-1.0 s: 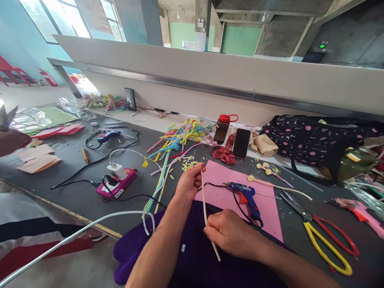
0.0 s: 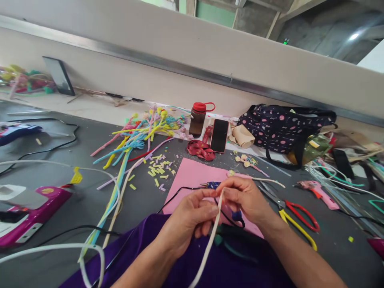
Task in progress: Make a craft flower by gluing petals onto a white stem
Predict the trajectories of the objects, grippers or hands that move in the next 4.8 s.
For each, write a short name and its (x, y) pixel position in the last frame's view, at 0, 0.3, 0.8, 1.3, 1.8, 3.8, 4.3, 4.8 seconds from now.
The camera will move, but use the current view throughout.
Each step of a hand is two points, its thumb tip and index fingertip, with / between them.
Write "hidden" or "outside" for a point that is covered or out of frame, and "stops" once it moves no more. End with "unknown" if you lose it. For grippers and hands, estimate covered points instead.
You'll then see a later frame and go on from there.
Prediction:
white pipe cleaner stem: (211, 238) (221, 240) (221, 261) (216, 271) (217, 284) (205, 263) (207, 264) (207, 283)
left hand: (220, 208)/(220, 199) (226, 218)/(223, 225) (226, 207)/(223, 215) (226, 210)/(223, 216) (233, 220)/(228, 226) (209, 199)/(209, 204) (212, 203)/(209, 208) (219, 213)/(214, 212)
right hand: (221, 191)/(218, 193) (224, 182)/(221, 183) (219, 193)/(215, 196) (219, 196)/(217, 199) (223, 204)/(225, 209) unknown

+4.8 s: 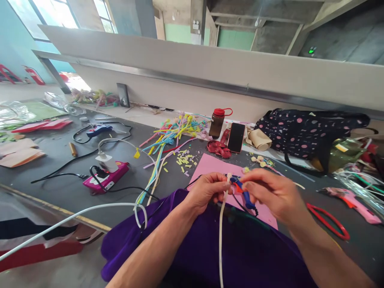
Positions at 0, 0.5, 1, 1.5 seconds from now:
white pipe cleaner stem: (220, 230) (223, 233) (206, 212) (215, 230)
left hand: (231, 184)/(228, 186) (235, 186)/(232, 191) (215, 167)/(214, 174) (235, 188)/(232, 196)

